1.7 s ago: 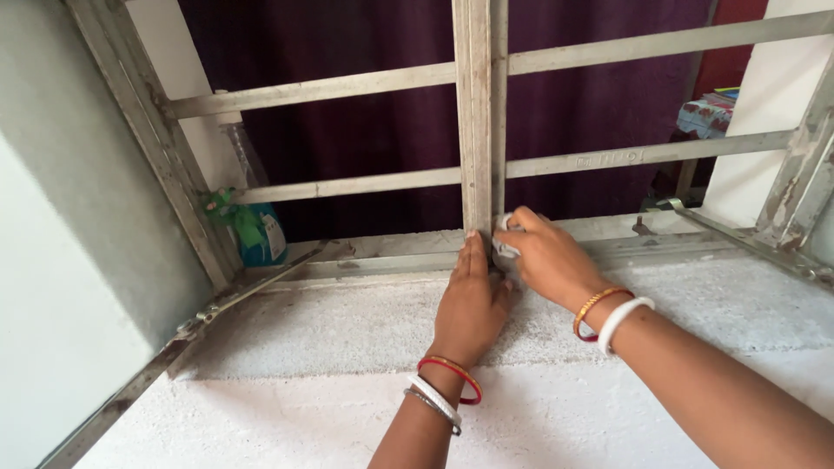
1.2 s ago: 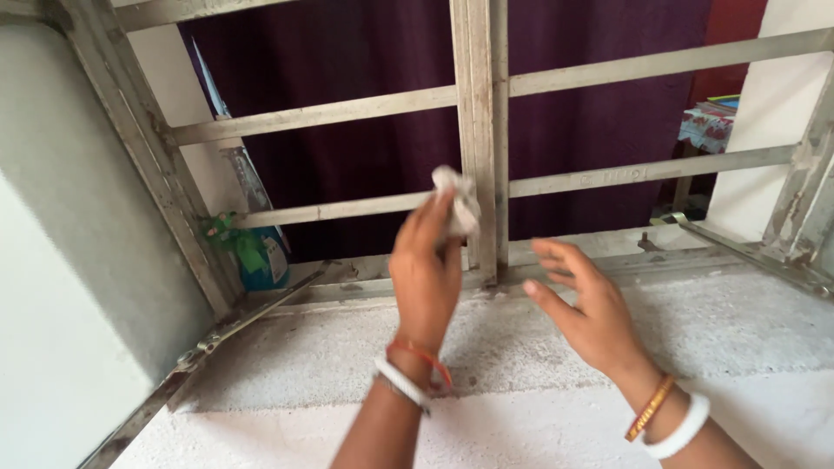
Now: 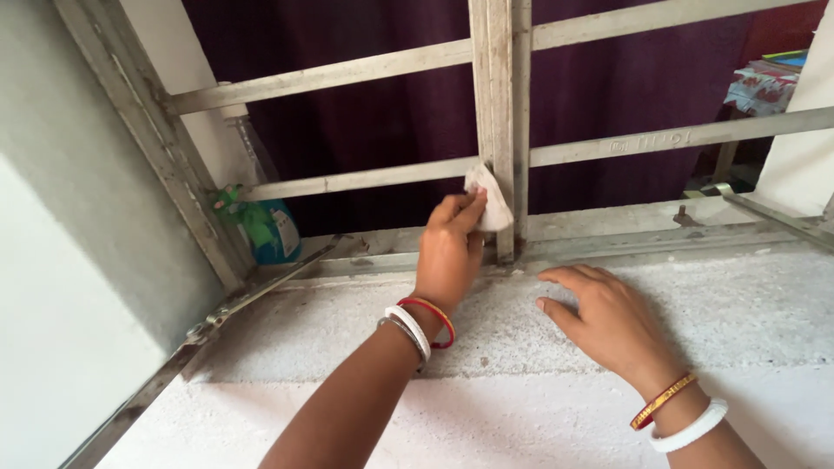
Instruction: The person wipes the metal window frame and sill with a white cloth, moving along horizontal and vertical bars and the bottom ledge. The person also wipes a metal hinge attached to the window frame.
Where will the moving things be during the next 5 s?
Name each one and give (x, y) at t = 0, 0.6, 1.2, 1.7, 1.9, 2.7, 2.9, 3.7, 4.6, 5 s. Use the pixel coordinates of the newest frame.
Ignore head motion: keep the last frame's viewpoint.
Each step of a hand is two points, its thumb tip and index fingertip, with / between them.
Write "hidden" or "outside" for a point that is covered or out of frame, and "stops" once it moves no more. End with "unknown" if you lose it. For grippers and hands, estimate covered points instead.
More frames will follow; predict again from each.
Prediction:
white cloth: (489, 198) (445, 230) (448, 231) (451, 246) (425, 250) (409, 263) (402, 259) (403, 257) (332, 246) (321, 261)
left hand: (472, 231)/(487, 190) (485, 261)/(482, 256) (408, 308)/(405, 280) (377, 309)/(368, 293) (374, 309)/(365, 292) (372, 308)/(364, 294) (373, 308)/(364, 293) (376, 251)/(381, 246) (314, 267)/(321, 264) (283, 271)/(289, 261)
right hand: (536, 302)/(545, 281) (548, 284)/(546, 258) (484, 240)/(449, 227) (485, 246)/(450, 238) (453, 258)/(424, 252) (431, 275)/(415, 248) (422, 273)/(415, 255) (415, 257)/(392, 257) (358, 270)/(357, 269) (353, 269)/(337, 264)

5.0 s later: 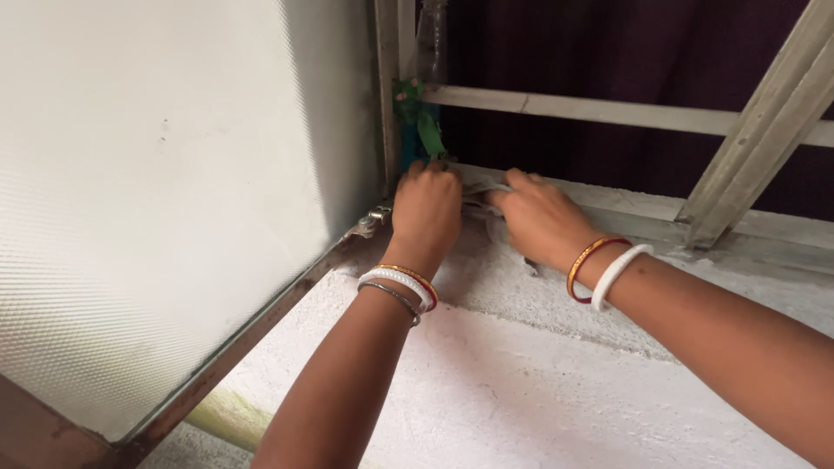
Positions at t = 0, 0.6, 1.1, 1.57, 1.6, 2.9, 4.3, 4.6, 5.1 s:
white cloth: (482, 199) (458, 183) (467, 193) (469, 198) (469, 198) (459, 194) (620, 240) (627, 257) (721, 233)
left hand: (441, 197)/(448, 189) (435, 202)/(442, 181) (443, 205)/(450, 191) (443, 196)/(450, 191) (444, 198)/(450, 196) (451, 210)/(442, 173) (553, 257)/(534, 220) (554, 263)/(537, 217) (692, 223)/(700, 200)
right hand: (516, 217)/(496, 207) (475, 213)/(473, 209) (489, 209)/(476, 204) (494, 215)/(482, 208) (491, 220)/(483, 214) (484, 219)/(472, 207) (648, 246)/(629, 214) (644, 267)/(629, 239) (758, 258)/(758, 234)

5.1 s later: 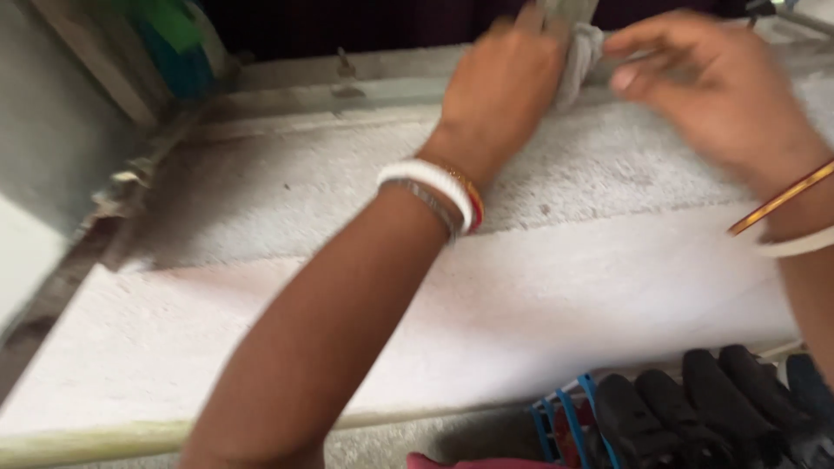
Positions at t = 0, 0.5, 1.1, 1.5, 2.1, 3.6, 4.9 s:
white cloth: (577, 63) (568, 74) (559, 85) (570, 78) (588, 68) (652, 46) (726, 50)
left hand: (547, 59)/(551, 27) (629, 66)/(629, 62) (612, 88)/(613, 87) (633, 80)/(636, 76) (641, 94)/(640, 88) (631, 101)/(616, 69) (655, 99)/(634, 80)
right hand: (617, 84)/(614, 53) (737, 127)/(738, 111) (719, 132)/(725, 120) (723, 136)/(727, 121) (737, 131)/(739, 119) (678, 87)/(641, 65) (777, 62)/(707, 47)

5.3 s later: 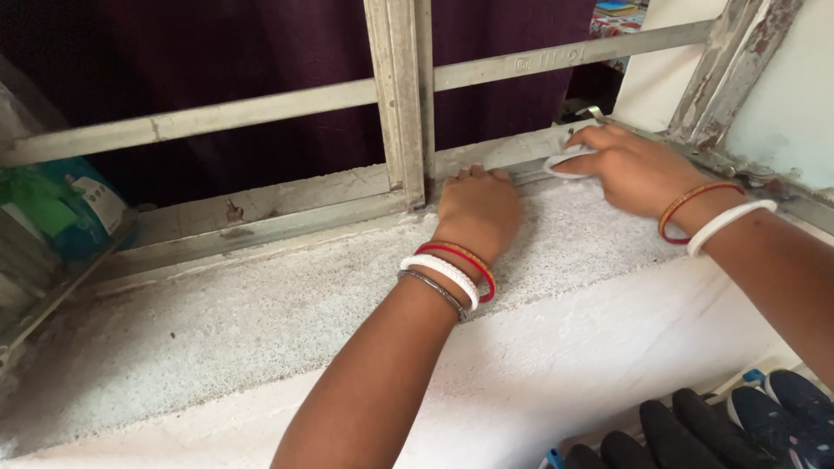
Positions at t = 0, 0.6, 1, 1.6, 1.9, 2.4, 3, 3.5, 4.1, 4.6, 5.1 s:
white cloth: (567, 165) (584, 151) (590, 157) (615, 144) (617, 146) (637, 126) (620, 151) (623, 149) (650, 97) (700, 200) (735, 247)
metal window stay with holes: (639, 132) (639, 132) (639, 132) (639, 132) (639, 132) (639, 132) (639, 132) (676, 96) (722, 53) outside outside
left hand: (502, 200)/(490, 173) (526, 203)/(502, 167) (528, 207)/(502, 165) (535, 210)/(504, 165) (549, 206)/(502, 164) (552, 206)/(502, 171) (551, 207)/(501, 174) (553, 207)/(506, 169) (550, 208)/(514, 170) (598, 192)/(568, 169) (637, 289)/(633, 263)
right hand: (611, 176)/(556, 169) (619, 165)/(557, 160) (649, 169)/(573, 160) (652, 161)/(602, 150) (653, 161)/(606, 148) (634, 159)/(620, 149) (634, 163)/(610, 136) (642, 151)/(617, 124) (672, 124)/(657, 101) (719, 220)/(706, 188) (752, 256)/(713, 220)

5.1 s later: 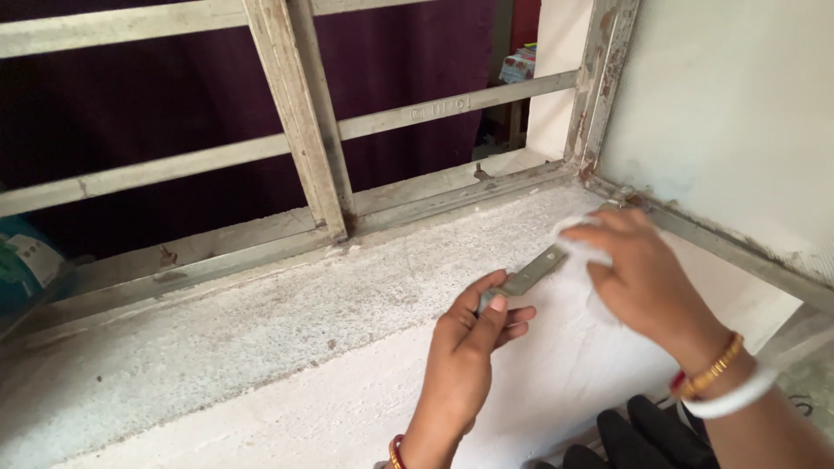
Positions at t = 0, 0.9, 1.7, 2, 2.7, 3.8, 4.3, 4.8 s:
white cloth: (586, 258) (594, 239) (674, 312) (704, 337) (820, 350) outside outside (686, 431)
metal window stay with holes: (537, 268) (542, 313) (668, 300) (705, 297) (757, 297) (789, 301) (778, 304) (695, 251)
left hand: (498, 297)/(507, 277) (529, 362)/(552, 370) (676, 407)/(700, 428) (767, 433)/(778, 446) outside outside outside (555, 413)/(571, 365)
right hand: (600, 265)/(568, 236) (597, 245)/(584, 220) (671, 313)/(639, 286) (727, 354)/(692, 322) (814, 360)/(789, 332) outside outside (672, 400)/(686, 368)

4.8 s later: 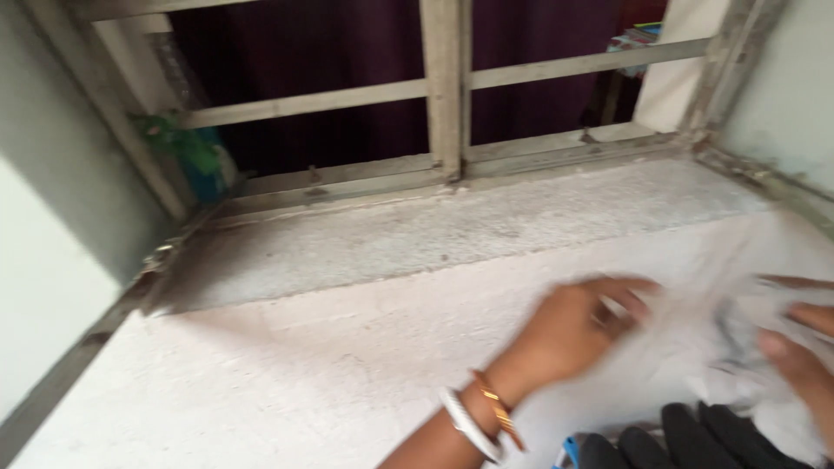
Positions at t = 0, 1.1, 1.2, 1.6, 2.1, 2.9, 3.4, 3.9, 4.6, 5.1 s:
white cloth: (756, 358) (362, 185) (364, 189) (375, 184) (230, 210) (95, 250) (166, 290) (167, 293) (190, 274) (176, 310)
metal window stay with holes: (202, 219) (223, 186) (234, 182) (271, 233) (201, 329) (177, 352) (198, 354) (197, 353) (181, 339) (193, 351)
frosted glass window shutter: (59, 234) (59, 234) (59, 234) outside outside outside outside stops
left hand: (629, 327)/(651, 291) (222, 202)/(224, 194) (227, 197)/(229, 191) (240, 225)/(235, 216) (254, 349)/(202, 307) (249, 401)/(195, 339) (256, 413)/(222, 348) (274, 408)/(292, 420) (279, 407)/(283, 435) (280, 410)/(287, 432)
right hand: (746, 330)/(766, 306) (380, 206)/(354, 193) (384, 208)/(357, 197) (398, 198)/(363, 188) (239, 204)/(198, 183) (97, 281)/(101, 268) (153, 302)/(155, 289) (169, 307)/(168, 306) (159, 253)/(140, 261) (182, 321)/(172, 313)

